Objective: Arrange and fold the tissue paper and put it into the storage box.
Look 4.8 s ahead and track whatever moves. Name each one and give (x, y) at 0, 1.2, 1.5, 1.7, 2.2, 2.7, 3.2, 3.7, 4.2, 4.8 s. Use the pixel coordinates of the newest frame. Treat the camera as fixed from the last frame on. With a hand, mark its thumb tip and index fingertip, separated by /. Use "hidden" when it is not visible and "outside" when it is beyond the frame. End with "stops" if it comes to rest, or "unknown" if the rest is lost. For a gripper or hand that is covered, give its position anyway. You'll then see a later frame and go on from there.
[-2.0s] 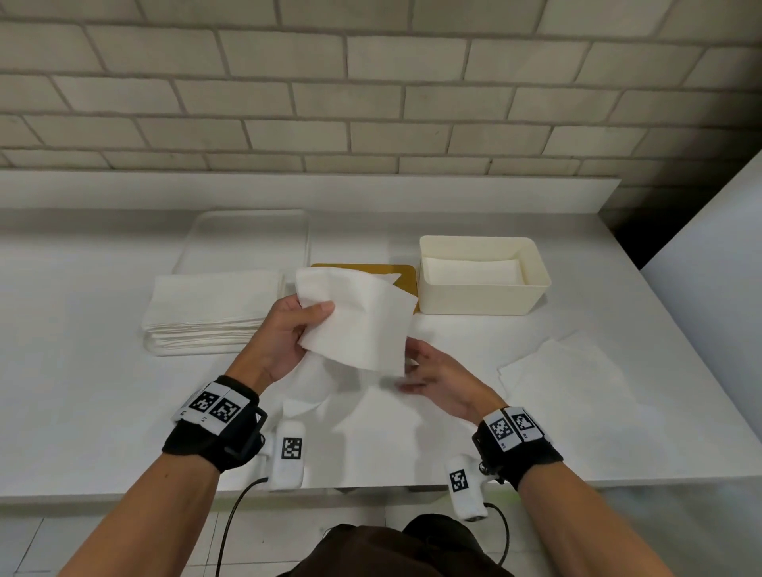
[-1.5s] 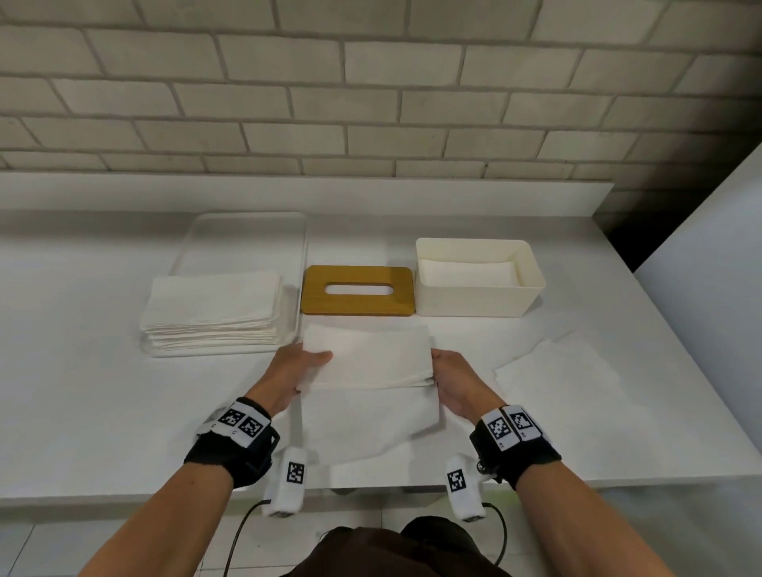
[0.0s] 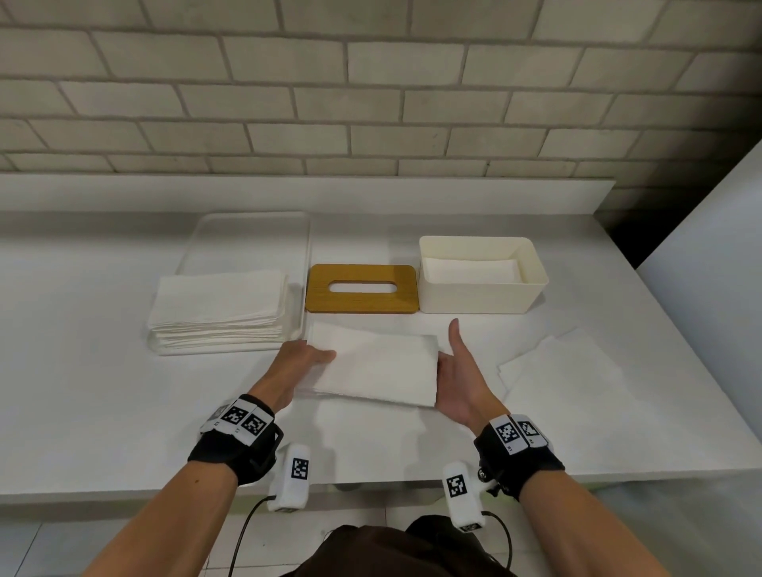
white tissue paper bundle: (375, 365) (374, 353) (382, 341) (377, 346) (376, 344) (377, 341) (377, 342) (378, 340) (381, 338) (483, 247)
left hand: (336, 353)/(329, 349) (325, 309)/(354, 326) (352, 350)/(348, 334) (349, 355)/(343, 337) (339, 348)/(335, 317) (336, 344)/(336, 325) (340, 348)/(318, 330) (335, 340)/(337, 316) (334, 333)/(334, 316) (428, 243)/(429, 233)
right hand: (451, 324)/(405, 344) (418, 348)/(414, 326) (423, 349)/(421, 333) (417, 357)/(414, 340) (414, 349)/(412, 319) (421, 345)/(414, 332) (422, 349)/(413, 340) (419, 349)/(412, 338) (424, 343)/(418, 336) (529, 249)/(521, 242)

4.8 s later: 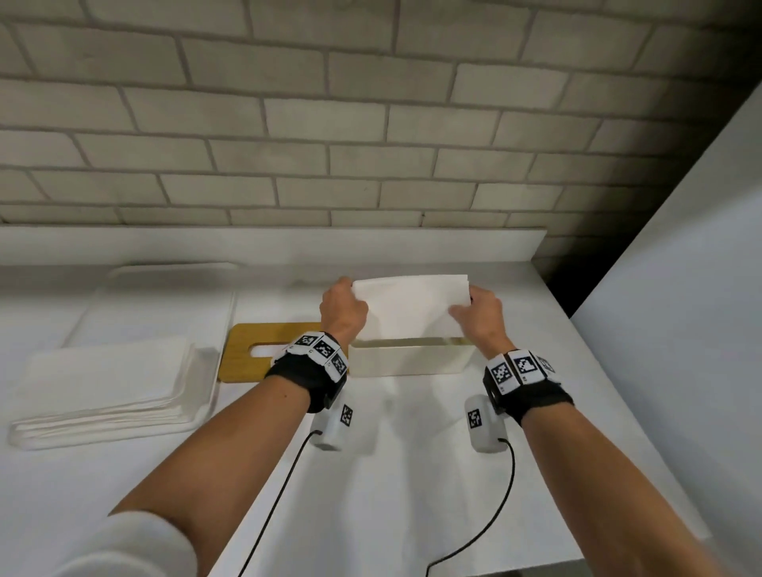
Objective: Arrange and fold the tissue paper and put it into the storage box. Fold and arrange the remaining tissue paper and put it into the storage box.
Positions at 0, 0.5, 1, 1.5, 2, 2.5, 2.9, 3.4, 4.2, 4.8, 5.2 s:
white tissue paper bundle: (411, 307) (418, 328) (413, 329) (406, 331) stops
white tissue paper sheets: (458, 466) (458, 466) (458, 466) (458, 466) (458, 466) (432, 408) (406, 424) (361, 434) (398, 428) (362, 441) (339, 438)
left hand: (353, 304)/(355, 292) (370, 309)/(369, 294) (388, 311)/(377, 323) (381, 394)/(381, 399) (343, 404)/(346, 408) (362, 374)/(384, 395) (367, 424)/(364, 417) (323, 434)/(321, 424) (315, 425)/(314, 420) (301, 434)/(299, 425) (272, 427)/(272, 422)
right hand: (457, 309)/(450, 300) (459, 312)/(453, 301) (439, 307)/(449, 328) (490, 428)/(504, 411) (494, 442)/(514, 411) (469, 381)/(469, 368) (505, 410)/(512, 411) (513, 460)/(540, 444) (476, 400)/(471, 391) (512, 421)/(536, 402) (497, 410)/(516, 396)

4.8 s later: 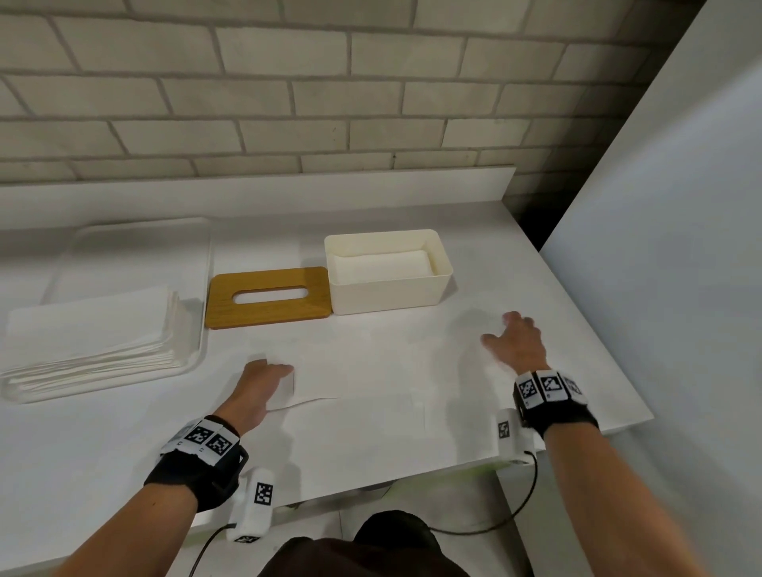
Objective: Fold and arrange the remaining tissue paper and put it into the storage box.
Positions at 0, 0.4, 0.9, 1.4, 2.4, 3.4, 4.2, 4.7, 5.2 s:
white tissue paper sheets: (348, 365) (326, 363) (407, 272) (311, 368) (296, 369) (298, 330) (284, 353) (295, 399) (279, 410)
left hand: (290, 368)/(288, 363) (262, 364)/(262, 361) (270, 363)/(268, 357) (284, 358)/(285, 358) (265, 366)/(266, 367) (242, 324)/(246, 309) (244, 369)/(231, 335) (262, 371)/(250, 353) (245, 361)/(249, 374)
right hand: (485, 341)/(506, 324) (470, 333)/(488, 320) (442, 262)/(443, 246) (342, 358)/(346, 349) (313, 348)/(311, 342) (386, 292)/(332, 312) (327, 352)/(327, 326) (313, 382)/(325, 341) (291, 416)/(291, 376)

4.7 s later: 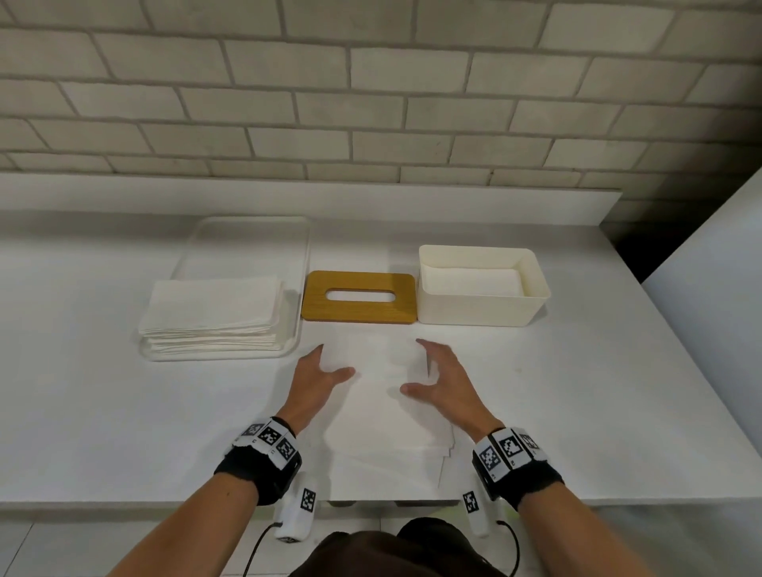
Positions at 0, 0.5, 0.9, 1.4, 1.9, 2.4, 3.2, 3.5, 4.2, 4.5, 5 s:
white tissue paper sheets: (381, 399) (366, 407) (366, 391) (404, 331) (385, 353) (380, 362) (383, 354) (375, 362) (384, 381) (386, 381) (390, 328)
left hand: (354, 366)/(342, 348) (339, 355)/(341, 368) (335, 332)/(356, 348) (372, 338)/(376, 319) (354, 355)/(350, 331) (352, 363)/(337, 346) (339, 344)/(335, 329) (336, 372)/(331, 356) (342, 360)/(347, 347) (371, 340)/(374, 327) (378, 344)/(379, 330)
right hand: (401, 386)/(413, 347) (375, 415)/(376, 376) (374, 386)/(370, 361) (481, 318)/(444, 334) (423, 342)/(418, 340) (412, 363)/(418, 356) (419, 354)/(422, 344) (412, 363)/(410, 351) (448, 316)/(415, 340) (375, 373)/(373, 363) (383, 335)/(386, 320)

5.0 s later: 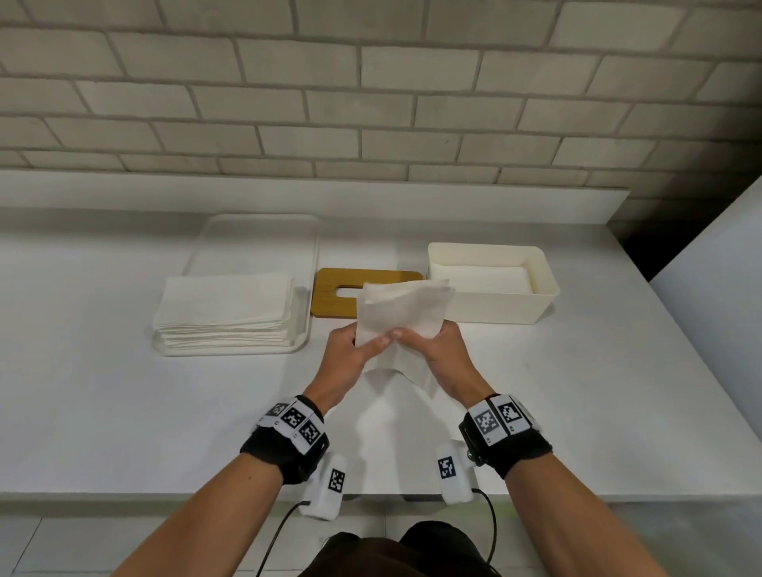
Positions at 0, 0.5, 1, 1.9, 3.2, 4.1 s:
white tissue paper sheets: (401, 324) (384, 332) (385, 336) (397, 340) (389, 348) (388, 349)
left hand: (390, 339)/(389, 326) (394, 356)/(384, 328) (381, 345)/(380, 325) (342, 338)/(334, 315) (360, 362)/(352, 345) (354, 354)/(350, 334)
right hand: (394, 331)/(397, 316) (384, 352)/(388, 335) (384, 355)/(386, 343) (433, 340)/(432, 332) (421, 355)/(423, 347) (434, 339)/(427, 327)

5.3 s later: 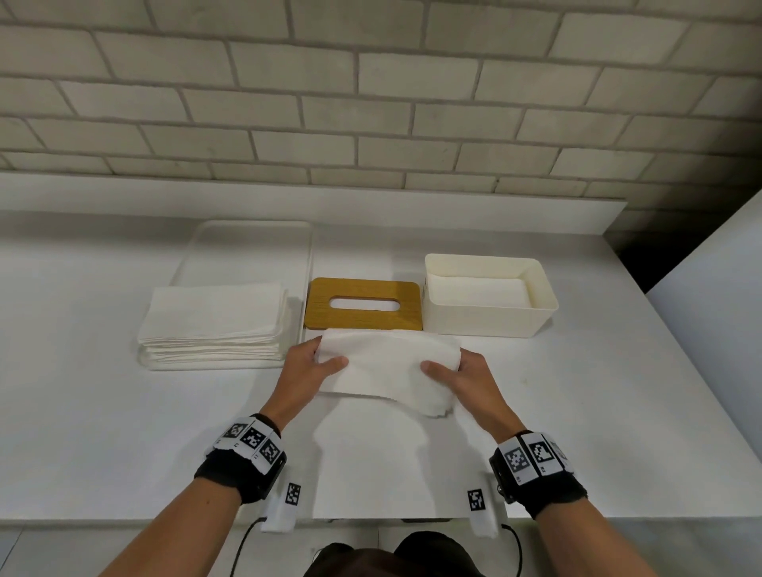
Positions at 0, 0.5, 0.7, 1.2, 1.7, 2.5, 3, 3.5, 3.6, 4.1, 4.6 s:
white tissue paper sheets: (387, 369) (366, 389) (367, 393) (381, 372) (389, 363) (407, 347) (391, 367) (387, 377) (389, 365) (398, 369) (389, 372)
left hand: (348, 359)/(349, 342) (336, 350)/(345, 342) (334, 354)/(345, 347) (368, 342)/(367, 330) (397, 362)/(387, 340) (377, 362)/(383, 358) (361, 350)/(360, 340) (352, 334)/(365, 336) (356, 343)/(355, 331) (346, 362)/(346, 342) (352, 382)/(347, 365)
right hand: (424, 363)/(423, 352) (391, 393)/(385, 390) (380, 399)/(379, 391) (396, 349)/(393, 356) (393, 350)/(384, 349) (388, 369)/(385, 350) (401, 362)/(405, 347) (418, 369)/(407, 351) (440, 346)/(421, 343) (434, 374)/(431, 361) (424, 379)/(420, 362)

